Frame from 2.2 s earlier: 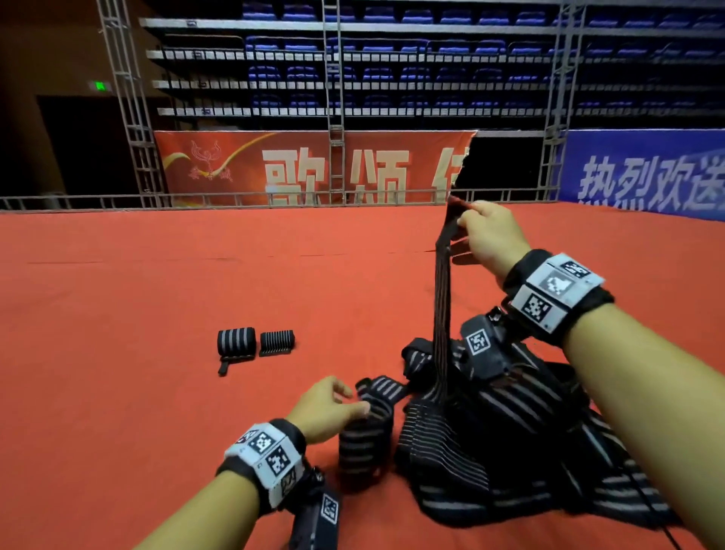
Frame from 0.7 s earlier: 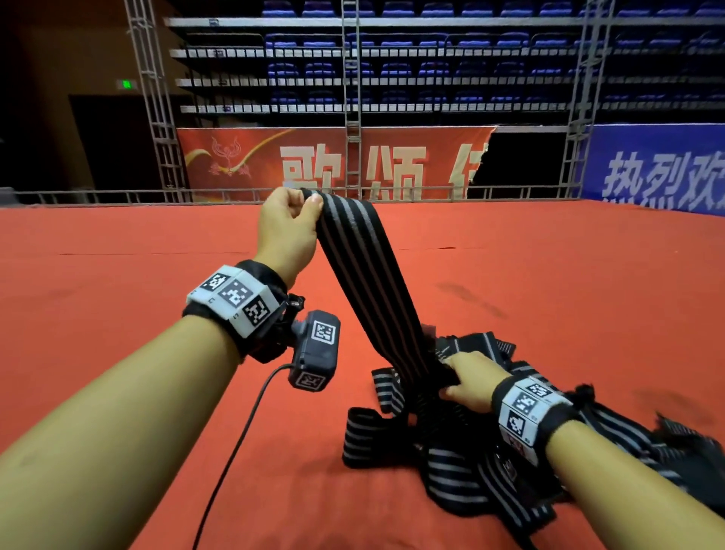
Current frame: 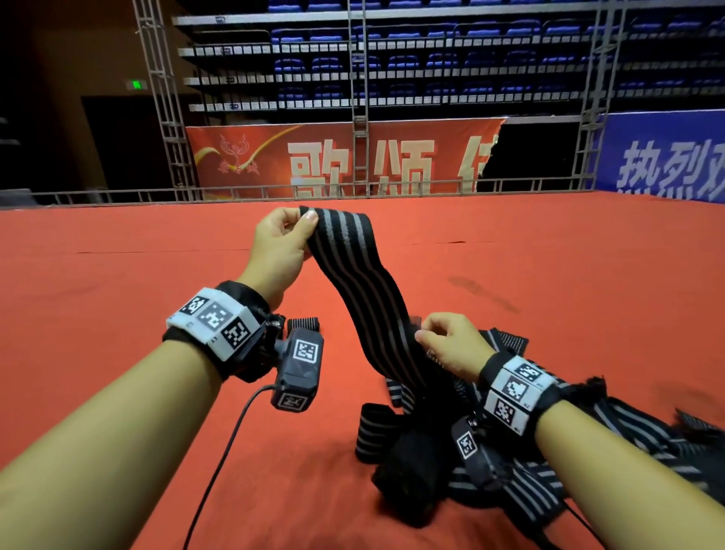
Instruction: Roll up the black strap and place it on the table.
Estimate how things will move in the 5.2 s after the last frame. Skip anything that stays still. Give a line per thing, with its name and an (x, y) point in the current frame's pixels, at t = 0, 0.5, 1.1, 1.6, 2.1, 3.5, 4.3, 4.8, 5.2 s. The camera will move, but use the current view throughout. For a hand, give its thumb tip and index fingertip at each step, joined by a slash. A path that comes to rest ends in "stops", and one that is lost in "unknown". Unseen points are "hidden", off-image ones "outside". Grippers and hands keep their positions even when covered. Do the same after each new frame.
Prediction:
black strap with grey stripes: (365, 295) (325, 289) (341, 271) (275, 300) (317, 379) (351, 427) (353, 445) (358, 423) (355, 430)
black striped strap with reddish tab: hidden hidden hidden hidden hidden hidden (422, 371) (389, 324) (381, 360)
left hand: (312, 213)/(316, 223) (273, 189)/(277, 195) (286, 161)/(291, 175) (207, 97)/(219, 113) (313, 249)/(300, 256) (324, 302)/(326, 306) (339, 316)/(329, 320) (345, 290)/(331, 298) (342, 283)/(328, 293)
right hand: (418, 334)/(427, 344) (452, 352)/(465, 365) (377, 373)/(386, 369) (406, 390)/(406, 353) (344, 241)/(332, 234) (353, 310)/(356, 313) (424, 349)/(427, 350) (399, 219)/(404, 224) (360, 307)/(340, 274)

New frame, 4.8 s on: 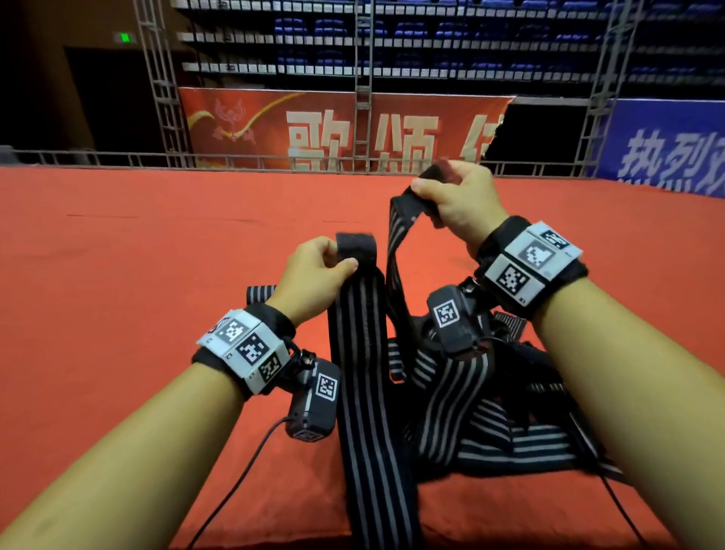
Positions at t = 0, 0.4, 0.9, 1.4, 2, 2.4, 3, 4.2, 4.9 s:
black strap with grey stripes: (365, 391) (362, 398) (355, 397) (355, 404) (354, 401) (340, 368) (321, 328) (333, 286) (358, 278)
black striped strap with reddish tab: (400, 295) (394, 329) (391, 333) (381, 345) (380, 337) (364, 278) (337, 277) (333, 286) (358, 278)
left hand: (356, 258)/(341, 267) (354, 251)/(339, 261) (346, 259)/(344, 244) (349, 252)/(354, 260) (353, 232)/(339, 255) (295, 134)/(290, 156) (256, 57)/(256, 78) (301, 74)/(300, 92) (364, 245)/(368, 226)
right hand: (416, 187)/(422, 192) (376, 274)/(355, 240) (374, 237)/(391, 264) (364, 241)/(377, 262) (365, 237)/(378, 257) (376, 290)/(373, 299) (335, 328)/(335, 325) (341, 148)/(330, 155) (396, 68)/(389, 80)

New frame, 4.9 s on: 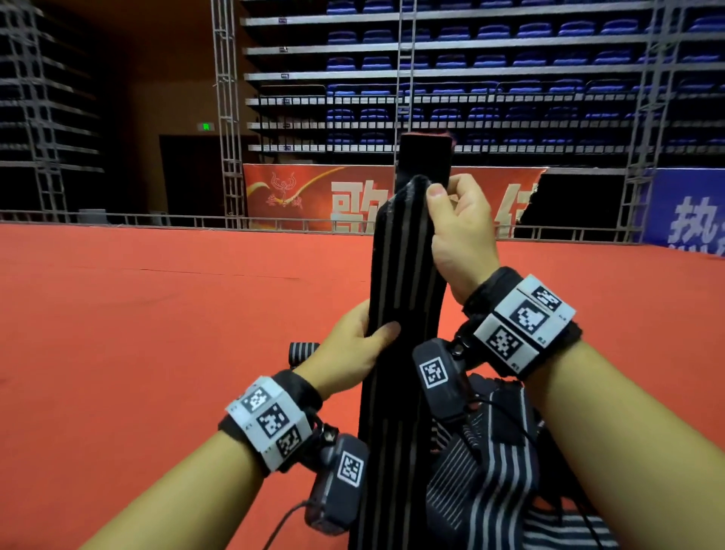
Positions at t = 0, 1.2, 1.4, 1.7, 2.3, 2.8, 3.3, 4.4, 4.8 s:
black strap with grey stripes: (399, 346) (381, 368) (382, 378) (391, 376) (402, 408) (399, 431) (391, 432) (379, 451) (380, 461)
black striped strap with reddish tab: (399, 346) (381, 368) (382, 378) (391, 376) (402, 408) (399, 431) (391, 432) (379, 451) (380, 461)
left hand: (404, 317)/(408, 301) (382, 258)/(388, 257) (374, 232)/(374, 243) (385, 224)/(380, 231) (401, 227)/(398, 224) (388, 282)/(385, 281) (381, 310)/(382, 308) (376, 334)/(379, 348) (377, 333)/(375, 347)
right hand: (433, 185)/(428, 194) (407, 218)/(411, 228) (392, 240)/(393, 247) (402, 215)/(410, 220) (406, 225)/(416, 230) (402, 283)/(404, 282) (397, 299)/(403, 306) (388, 331)/(391, 336) (392, 341)/(392, 345)

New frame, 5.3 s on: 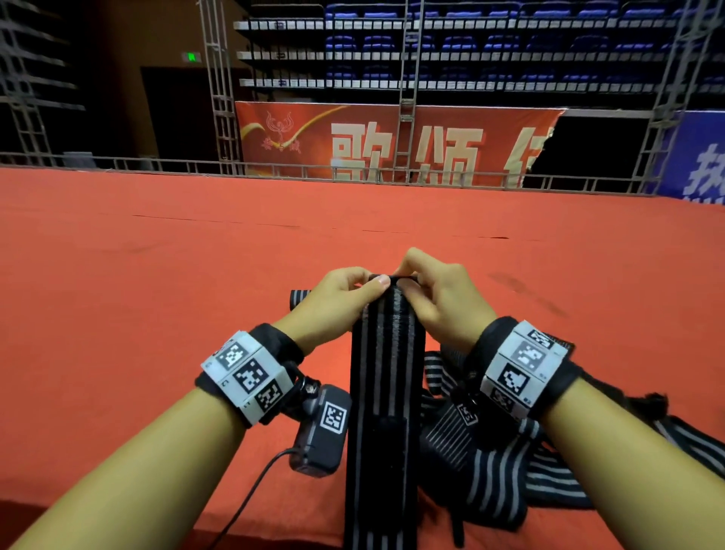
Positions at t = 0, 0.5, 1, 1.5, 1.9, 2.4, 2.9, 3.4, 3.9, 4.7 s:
left hand: (387, 276)/(388, 292) (388, 280)/(387, 291) (388, 278)/(388, 295) (398, 295)/(397, 296) (385, 290)/(385, 289) (391, 298)/(389, 294) (393, 297)/(392, 293) (392, 295)/(393, 289) (396, 300)/(397, 292) (385, 293)/(388, 291)
right hand: (402, 279)/(404, 284) (398, 272)/(407, 287) (400, 289)/(396, 282) (394, 287)/(398, 301) (392, 295)/(392, 285) (404, 296)/(404, 290) (399, 313)/(403, 296) (400, 295)/(398, 287) (399, 297)/(402, 301) (394, 291)/(402, 295)

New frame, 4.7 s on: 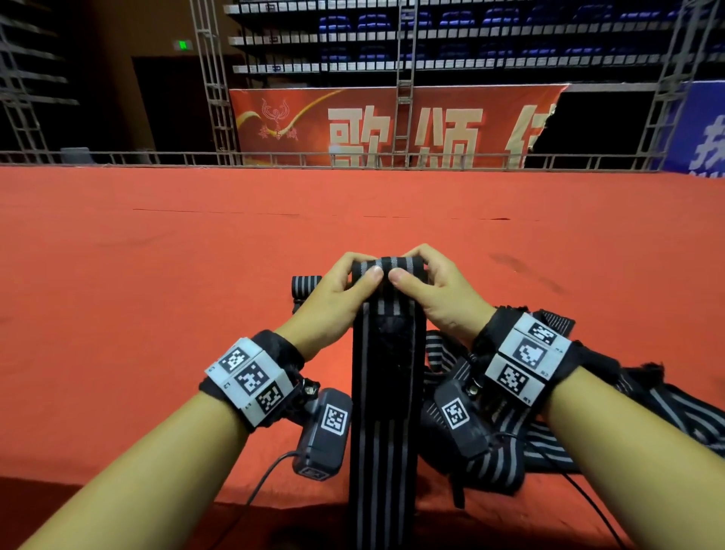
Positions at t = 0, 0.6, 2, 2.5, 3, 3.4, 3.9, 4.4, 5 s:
black strap with grey stripes: (387, 374) (387, 376) (394, 376) (395, 369) (400, 366) (401, 360) (386, 356) (392, 343) (395, 336)
black striped strap with reddish tab: (387, 374) (387, 376) (394, 376) (395, 369) (400, 366) (401, 360) (386, 356) (392, 343) (395, 336)
left hand: (381, 271)/(383, 269) (390, 272)/(389, 267) (385, 270)/(385, 272) (389, 277)/(387, 272) (387, 278)/(386, 271) (391, 296)/(386, 275) (388, 290)/(388, 276) (376, 278)/(379, 278) (382, 285)/(383, 269)
right hand: (389, 268)/(398, 273) (397, 263)/(393, 277) (394, 277)/(395, 273) (400, 264)/(394, 272) (390, 284)/(396, 278) (392, 279)/(397, 276) (397, 277)/(401, 289) (391, 278)/(392, 279) (395, 281)/(393, 277)

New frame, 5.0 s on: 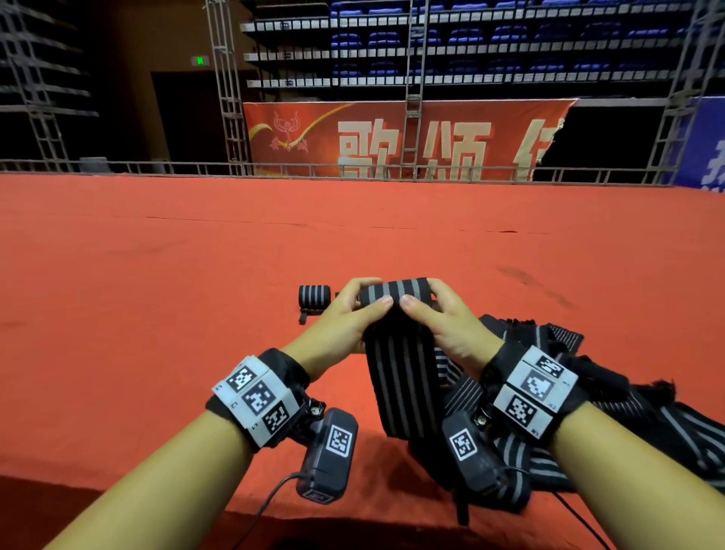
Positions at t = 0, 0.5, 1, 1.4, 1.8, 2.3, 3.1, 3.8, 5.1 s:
black strap with grey stripes: (400, 346) (398, 346) (388, 335) (380, 330) (347, 338) (312, 312) (309, 309) (324, 304) hidden
black striped strap with reddish tab: (400, 346) (398, 346) (388, 335) (380, 330) (347, 338) (312, 312) (309, 309) (324, 304) hidden
black strap with thin stripes: hidden hidden hidden hidden hidden hidden hidden (455, 414) (434, 243)
left hand: (388, 295)/(390, 280) (393, 303)/(388, 287) (385, 294)/(381, 293) (371, 309)/(368, 300) (348, 334)/(340, 310) (312, 301)/(306, 304) (305, 295)/(301, 307) (443, 332)/(435, 328) (433, 193)/(435, 193)
right hand: (401, 292)/(400, 288) (400, 287)/(397, 293) (389, 297)/(395, 284) (390, 304)/(389, 298) (357, 310)/(347, 330) (312, 308)/(317, 311) (304, 297)/(320, 306) (435, 305)/(443, 306) (452, 306)/(468, 287)

